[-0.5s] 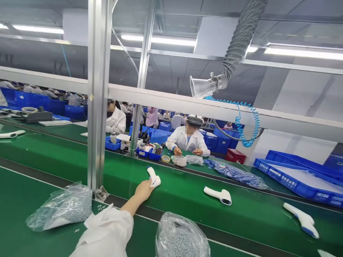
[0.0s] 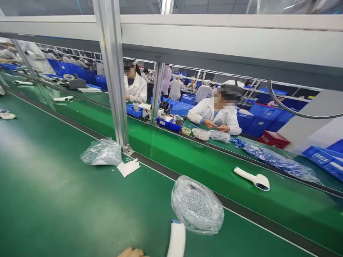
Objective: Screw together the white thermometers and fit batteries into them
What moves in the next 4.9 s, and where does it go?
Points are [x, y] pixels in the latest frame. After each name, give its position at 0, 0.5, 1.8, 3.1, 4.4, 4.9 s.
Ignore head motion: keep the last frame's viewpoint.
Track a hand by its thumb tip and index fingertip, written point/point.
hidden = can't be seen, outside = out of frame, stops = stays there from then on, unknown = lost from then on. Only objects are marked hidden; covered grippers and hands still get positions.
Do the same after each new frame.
black electric screwdriver: hidden hidden [266, 222] [265, 222] hidden [259, 243]

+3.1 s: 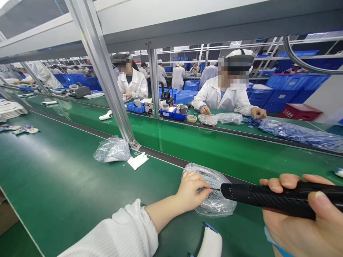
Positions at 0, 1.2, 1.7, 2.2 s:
black electric screwdriver: [280, 198] hidden [273, 219] [241, 227]
left hand: [212, 190]/[211, 189] [213, 207]/[210, 204] [201, 192]/[203, 174] outside

